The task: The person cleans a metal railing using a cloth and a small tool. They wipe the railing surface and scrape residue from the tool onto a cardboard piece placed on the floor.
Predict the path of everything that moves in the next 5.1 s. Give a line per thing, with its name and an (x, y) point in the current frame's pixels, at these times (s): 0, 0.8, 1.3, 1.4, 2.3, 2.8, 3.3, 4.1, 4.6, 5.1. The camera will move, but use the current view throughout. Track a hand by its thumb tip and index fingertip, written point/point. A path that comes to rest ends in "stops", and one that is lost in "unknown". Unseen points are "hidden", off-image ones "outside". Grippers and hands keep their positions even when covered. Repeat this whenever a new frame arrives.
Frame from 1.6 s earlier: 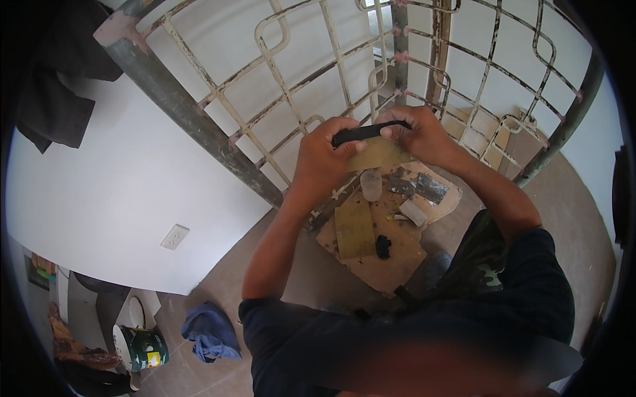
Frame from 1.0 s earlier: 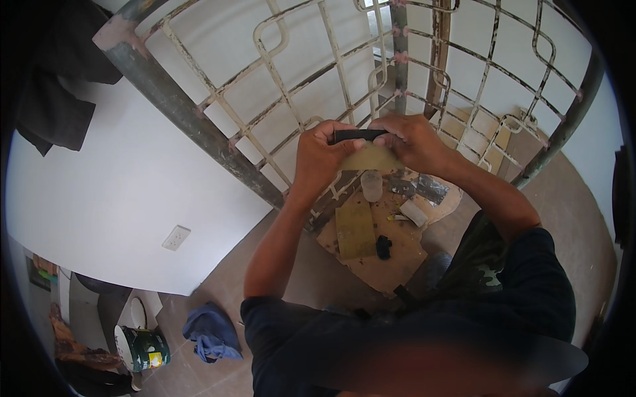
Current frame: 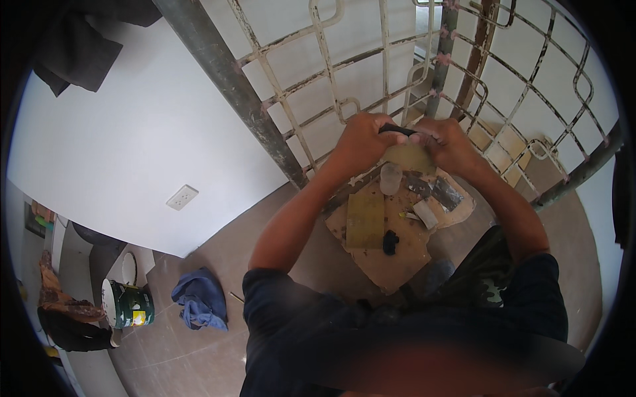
black and tan sandpaper piece: (403, 144) (405, 139) (405, 148) (407, 146) (399, 137) (391, 135) (399, 133) (395, 135) (396, 137) (410, 144)
left hand: (401, 139)/(393, 137) (393, 116)/(394, 128) (397, 133)/(396, 133) (397, 132)/(397, 132) (398, 131)/(395, 126) (390, 128)/(387, 125) (396, 122)/(391, 128) (396, 139)/(394, 135) (399, 144)/(401, 141) (402, 146)/(407, 137)
right hand: (414, 138)/(416, 136) (414, 133)/(410, 125) (407, 136)/(414, 147) (407, 136)/(412, 143) (405, 145)/(404, 127) (400, 143)/(404, 137) (407, 135)/(404, 129) (407, 146)/(411, 142) (418, 147)/(414, 137) (423, 151)/(413, 139)

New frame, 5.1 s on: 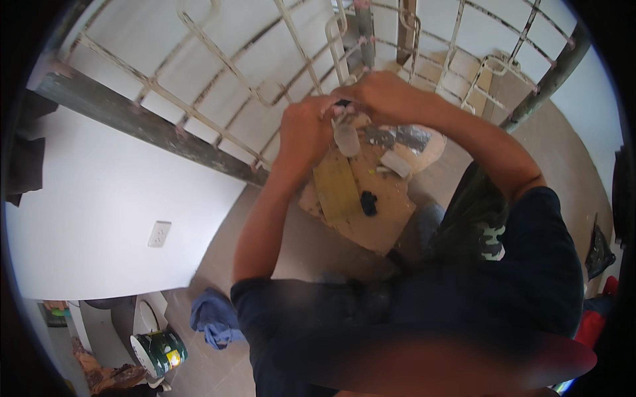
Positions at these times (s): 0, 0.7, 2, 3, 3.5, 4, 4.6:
black and tan sandpaper piece: (342, 103) (342, 96) (369, 127) (387, 198) (385, 191) (391, 194) (394, 190)
small black cloth: (369, 203) (369, 203) (371, 202) hidden hidden hidden (347, 135)
left hand: (334, 109)/(336, 98) (335, 95)/(332, 95) (366, 206)/(363, 198) (339, 142)/(336, 141) (341, 145)/(336, 147) (344, 152)/(338, 155) (337, 135)/(334, 134)
right hand: (360, 105)/(345, 97) (355, 95)/(345, 89) (377, 129)/(372, 128) (393, 198)/(390, 194) (388, 195)/(387, 190) (392, 193)/(390, 192) (384, 177)/(380, 172)

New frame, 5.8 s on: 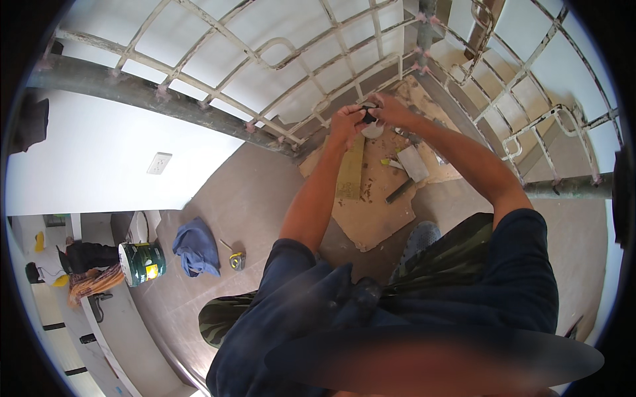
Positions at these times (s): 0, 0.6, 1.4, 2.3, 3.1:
yellow rectangular sheet: (350, 169) (350, 169) (350, 169) (344, 182) (361, 183)
left hand: (363, 112)/(361, 108) (352, 114)/(361, 114) (361, 107)/(361, 111) (368, 186)/(366, 185) (308, 164)/(309, 168)
right hand: (371, 110)/(368, 105) (364, 121)/(361, 115) (368, 110)/(369, 106) (370, 113)/(369, 108) (377, 116)/(376, 104)

